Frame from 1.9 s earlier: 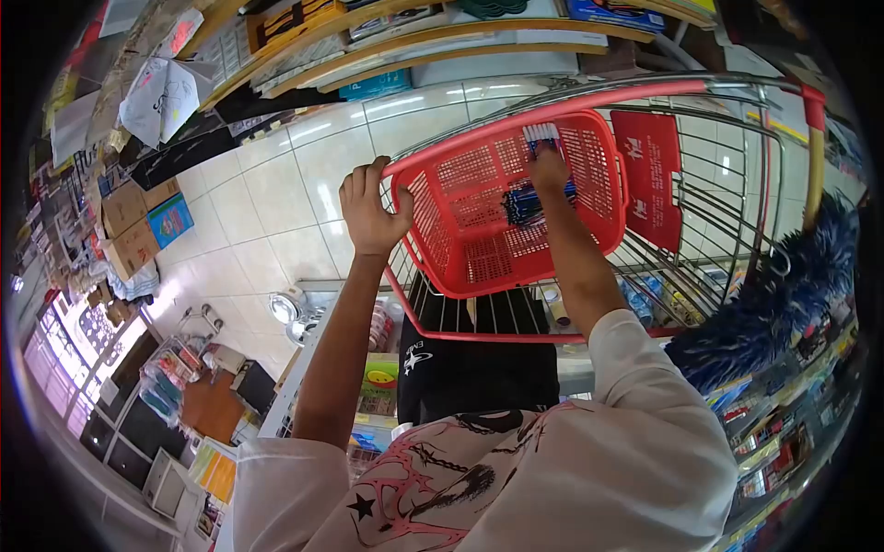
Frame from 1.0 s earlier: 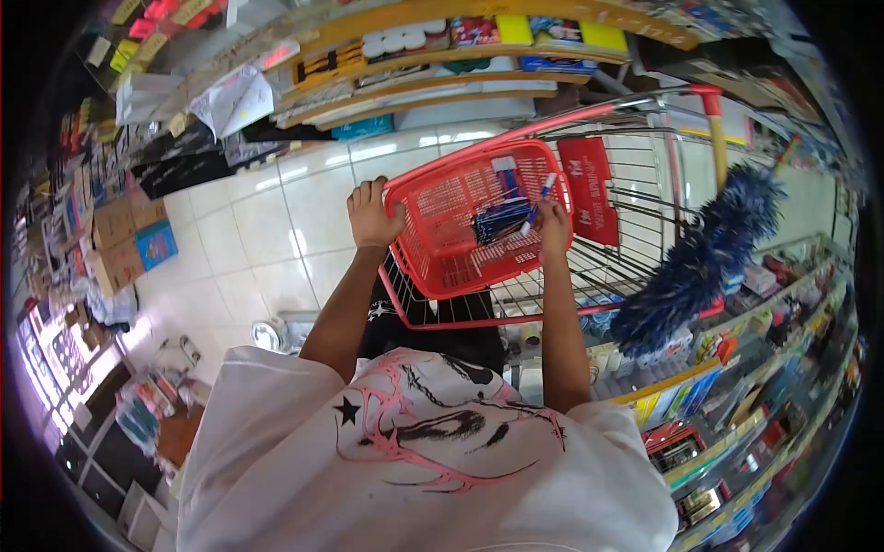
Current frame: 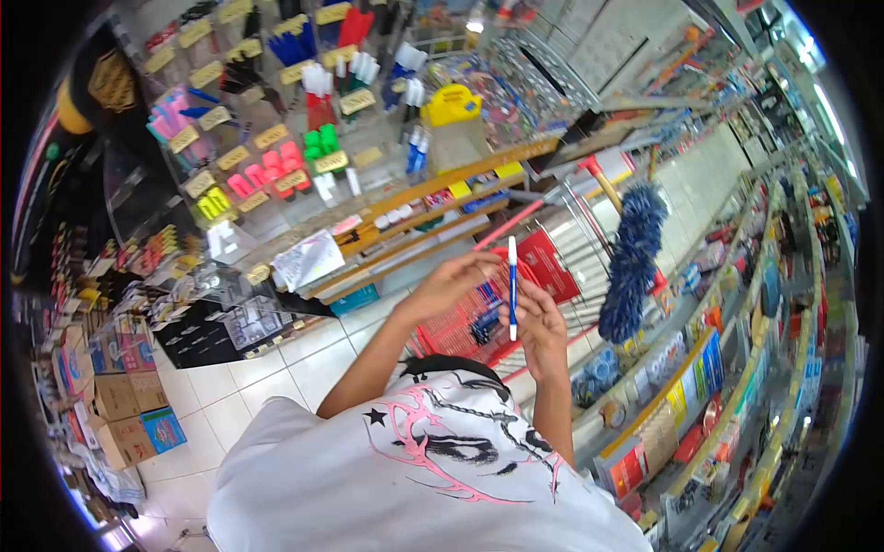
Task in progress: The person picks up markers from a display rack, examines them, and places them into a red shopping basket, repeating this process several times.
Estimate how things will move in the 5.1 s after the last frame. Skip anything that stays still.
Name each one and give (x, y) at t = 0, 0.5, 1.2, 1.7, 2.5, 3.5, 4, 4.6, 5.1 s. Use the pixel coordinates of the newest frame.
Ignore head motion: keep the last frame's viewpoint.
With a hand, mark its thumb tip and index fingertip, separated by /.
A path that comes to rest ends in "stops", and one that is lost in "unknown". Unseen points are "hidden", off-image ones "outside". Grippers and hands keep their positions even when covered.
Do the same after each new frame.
blue marker with white cap: (512, 288) (437, 252) (401, 13) (403, 62) (407, 74) hidden hidden hidden hidden
left hand: (489, 272)/(498, 263) (426, 240)/(429, 237) (400, 2)/outside (404, 52)/(411, 42) (397, 58)/(427, 51) (370, 57)/(391, 37) (381, 63)/(407, 43) (439, 275)/(451, 260) (421, 301)/(420, 273)
right hand: (519, 310)/(522, 283) (487, 323)/(484, 309) (510, 420)/(507, 419) (476, 442)/(475, 440) (484, 437)/(480, 436) (500, 430)/(495, 432) (494, 434)/(491, 434) (548, 428)/(545, 426) (492, 309)/(489, 312)

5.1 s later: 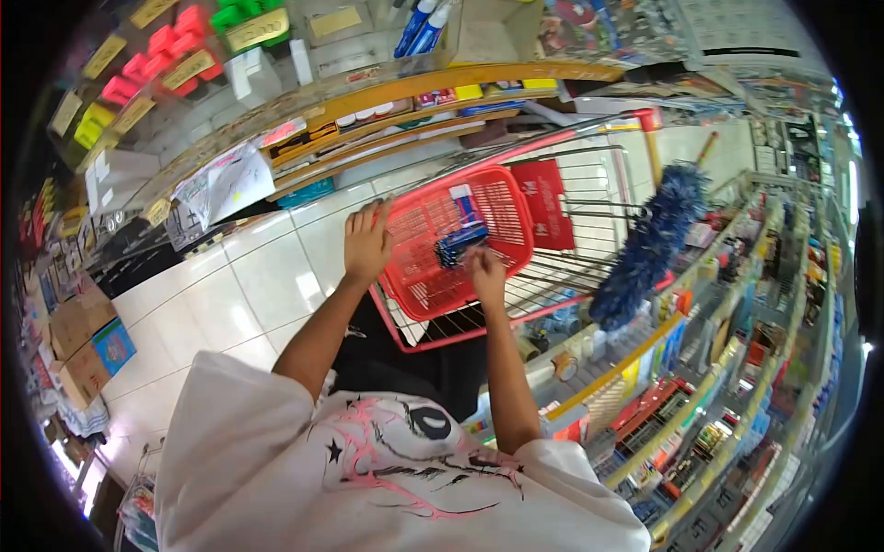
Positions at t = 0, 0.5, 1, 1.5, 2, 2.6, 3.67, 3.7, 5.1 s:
blue marker with white cap: hidden hidden (472, 206) (493, 216) (568, 306) (532, 377) hidden hidden outside
left hand: (384, 232)/(389, 196) (384, 228)/(391, 195) (388, 230)/(390, 198) (390, 232)/(396, 196) (470, 227)/(468, 204) (550, 364)/(567, 326) unknown
right hand: (474, 253)/(469, 256) (459, 209)/(463, 207) (458, 214)/(466, 208) (481, 220)/(480, 224) (551, 329)/(565, 293) (535, 368)/(523, 361) (506, 307)/(493, 327) stops

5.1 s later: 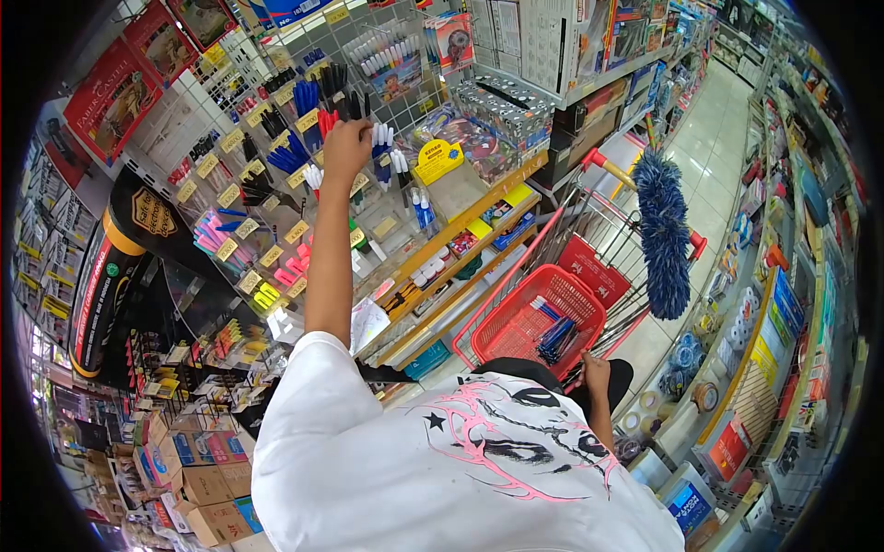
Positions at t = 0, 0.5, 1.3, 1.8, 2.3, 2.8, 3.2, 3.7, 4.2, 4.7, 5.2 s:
left hand: (370, 129)/(369, 123) (372, 134)/(380, 125) (443, 241)/(454, 223) (500, 356)/(500, 339) (493, 354)/(498, 344) (495, 359)/(496, 354) (494, 358)/(496, 354) (494, 359)/(496, 355) (493, 361)/(495, 357) (495, 358)/(496, 355) (507, 313)/(513, 308)
right hand: (584, 350)/(583, 370) (584, 351)/(582, 370) (585, 350)/(580, 365) (559, 366)/(555, 372) (539, 331)/(542, 335) (547, 318)/(550, 313) (546, 315)/(546, 312) (546, 315)/(549, 311) (546, 318)/(548, 313) (536, 316)/(536, 315) (553, 331)/(556, 310)

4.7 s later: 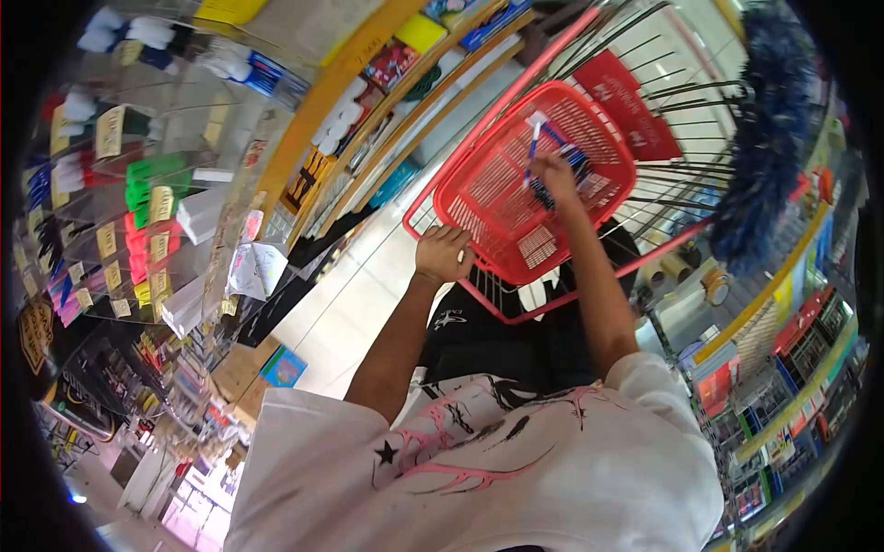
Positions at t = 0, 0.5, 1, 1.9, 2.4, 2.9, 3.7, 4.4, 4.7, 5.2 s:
blue marker with white cap: (532, 153) (550, 405) (315, 527) outside outside (384, 532) (342, 543) (50, 341) hidden hidden
left hand: (467, 245)/(467, 239) (475, 230)/(488, 214) (366, 364)/(344, 287) (291, 383)/(296, 305) (337, 358)/(359, 310) (369, 312)/(392, 275) (328, 309)/(358, 282) (39, 280)/(35, 248) unknown
right hand: (532, 161)/(532, 157) (554, 336)/(570, 285) (432, 399)/(428, 361) (452, 439)/(440, 431) (477, 416)/(476, 419) (494, 395)/(505, 379) (480, 399)/(482, 414) (539, 360)/(523, 364) (563, 349)/(545, 355) (575, 347)/(553, 350)

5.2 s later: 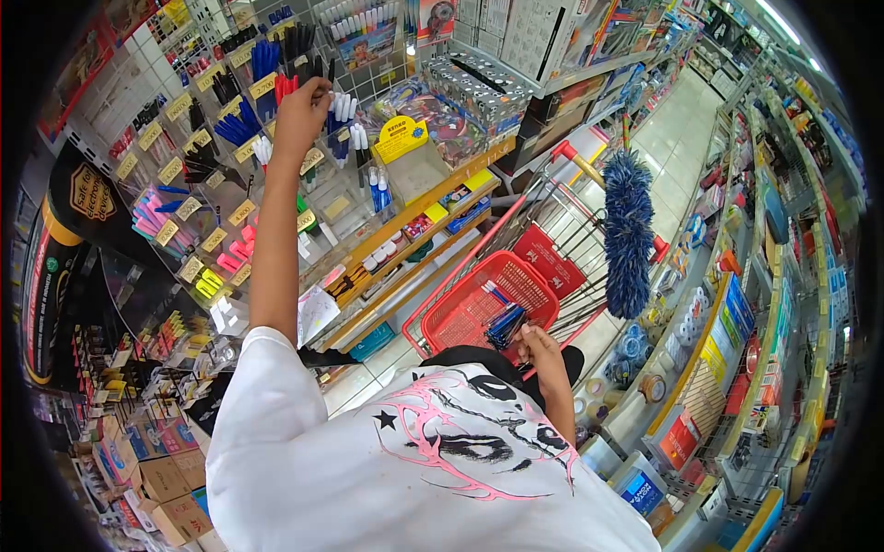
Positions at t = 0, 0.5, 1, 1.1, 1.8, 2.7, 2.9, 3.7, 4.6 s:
left hand: (329, 95)/(328, 84) (329, 99)/(331, 90) (328, 114)/(331, 105) (364, 161)/(369, 150) (443, 329)/(442, 320) (440, 336)/(440, 335) stops
right hand: (527, 327)/(517, 339) (522, 327)/(513, 340) (529, 326)/(518, 339) (539, 322)/(528, 335) (493, 340)/(495, 348) (498, 324)/(498, 314) (495, 327)/(498, 317) (495, 299)/(499, 295) (496, 301)/(498, 302)

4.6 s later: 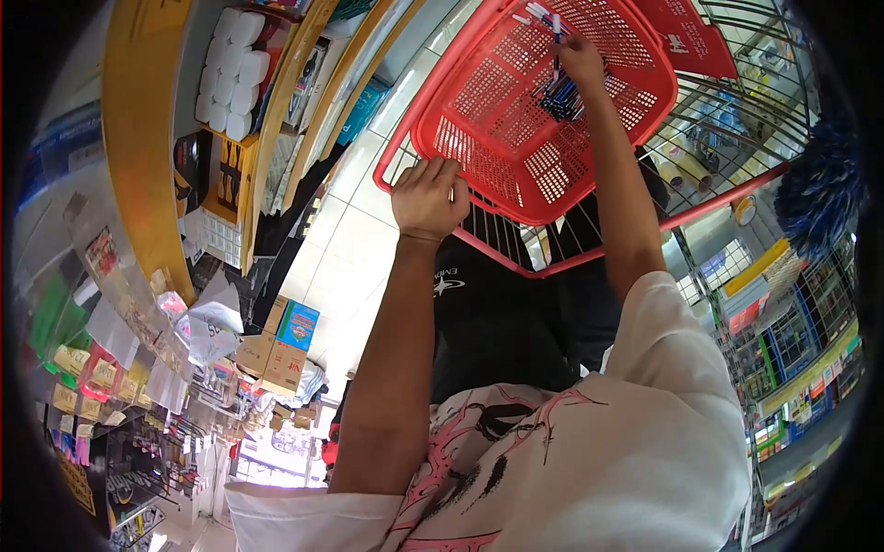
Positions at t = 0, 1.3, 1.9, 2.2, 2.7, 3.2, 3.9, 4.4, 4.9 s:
blue marker with white cap: (557, 47) outside outside outside hidden hidden hidden hidden hidden
left hand: (455, 175)/(454, 172) outside outside outside unknown
right hand: (553, 46)/(556, 44) outside outside/(492, 529) (550, 516)/(526, 490) (654, 339)/(636, 325) (648, 339)/(633, 328) (642, 340)/(628, 325) (640, 340)/(626, 326) (656, 294)/(644, 283)

